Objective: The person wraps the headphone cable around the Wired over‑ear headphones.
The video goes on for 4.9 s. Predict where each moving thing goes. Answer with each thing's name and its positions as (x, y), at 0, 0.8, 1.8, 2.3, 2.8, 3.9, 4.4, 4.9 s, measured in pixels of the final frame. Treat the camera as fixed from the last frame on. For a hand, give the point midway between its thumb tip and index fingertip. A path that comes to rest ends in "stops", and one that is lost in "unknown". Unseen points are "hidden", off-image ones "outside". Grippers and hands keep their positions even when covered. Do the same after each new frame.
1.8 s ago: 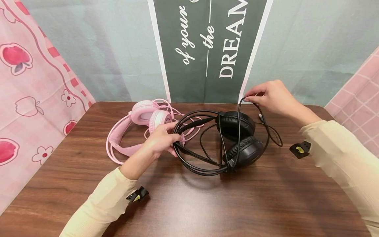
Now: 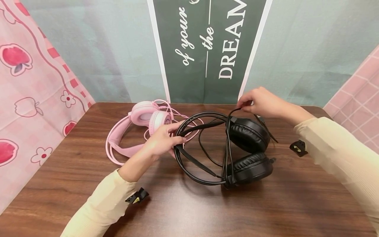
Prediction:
black wired over-ear headphones: (227, 149) (221, 142) (211, 125) (198, 110) (190, 103) (187, 99) (184, 99) (187, 99)
left hand: (192, 131) (184, 129) (171, 123) (161, 121) (156, 118) (158, 117) (156, 115) (161, 115)
right hand: (244, 109) (270, 104) (279, 109) (279, 114) (276, 115) (260, 131) (254, 136) (247, 137)

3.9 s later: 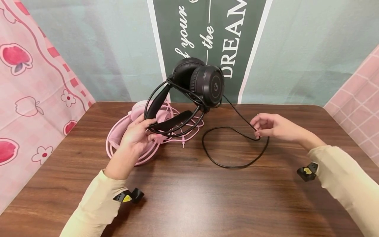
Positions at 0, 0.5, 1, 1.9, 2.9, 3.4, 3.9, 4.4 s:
black wired over-ear headphones: (187, 99) (183, 98) (187, 98) (196, 102) (205, 111) (207, 116) (210, 125) (208, 133)
left hand: (158, 116) (156, 115) (160, 114) (169, 115) (176, 120) (176, 120) (177, 123) (174, 129)
right hand: (260, 131) (254, 135) (247, 136) (235, 136) (235, 123) (239, 125) (249, 118) (258, 112)

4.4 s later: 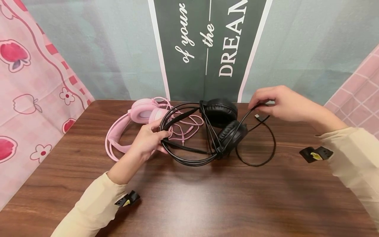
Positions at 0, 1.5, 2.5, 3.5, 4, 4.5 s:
black wired over-ear headphones: (208, 132) (210, 144) (227, 156) (232, 160) (226, 153) (220, 147)
left hand: (174, 127) (174, 136) (189, 141) (192, 140) (186, 138) (180, 135)
right hand: (258, 110) (276, 96) (249, 92) (245, 108) (250, 115) (259, 116)

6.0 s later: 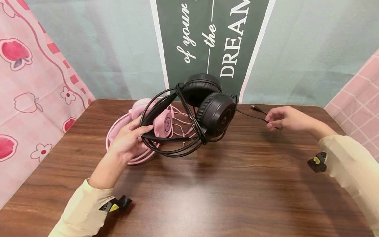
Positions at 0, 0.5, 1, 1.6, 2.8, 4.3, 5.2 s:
black wired over-ear headphones: (192, 115) (191, 115) (190, 111) (193, 109) (197, 101) (202, 107) (205, 111)
left hand: (155, 121) (155, 120) (154, 119) (157, 116) (166, 112) (169, 114) (173, 118)
right hand: (274, 124) (275, 124) (272, 126) (267, 133) (252, 141) (245, 127) (247, 125)

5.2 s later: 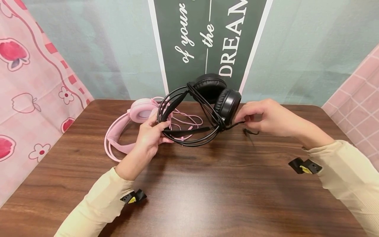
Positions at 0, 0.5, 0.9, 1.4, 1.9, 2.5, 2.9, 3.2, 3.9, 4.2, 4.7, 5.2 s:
black wired over-ear headphones: (203, 111) (206, 112) (206, 114) (207, 115) (206, 114) (209, 117) (212, 121) (215, 124) (219, 129) (224, 132) (228, 136) (231, 141)
left hand: (171, 117) (174, 118) (174, 119) (175, 122) (174, 121) (176, 120) (179, 122) (181, 123) (185, 125) (189, 127) (193, 128) (195, 131)
right hand: (245, 124) (247, 119) (248, 118) (250, 116) (251, 105) (256, 101) (256, 99) (254, 97) (244, 103) stops

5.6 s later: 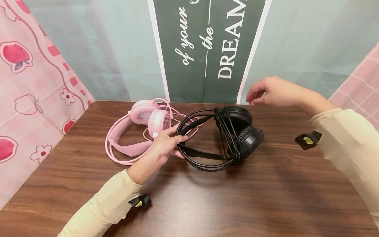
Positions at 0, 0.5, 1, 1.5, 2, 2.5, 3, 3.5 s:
black wired over-ear headphones: (224, 138) (223, 139) (227, 140) (226, 141) (225, 140) (228, 134) (236, 125) (247, 117)
left hand: (190, 131) (192, 132) (196, 134) (197, 136) (195, 137) (194, 134) (190, 133) (185, 132)
right hand: (255, 104) (266, 115) (261, 130) (238, 158) (238, 163) (240, 154) (247, 143) (257, 133)

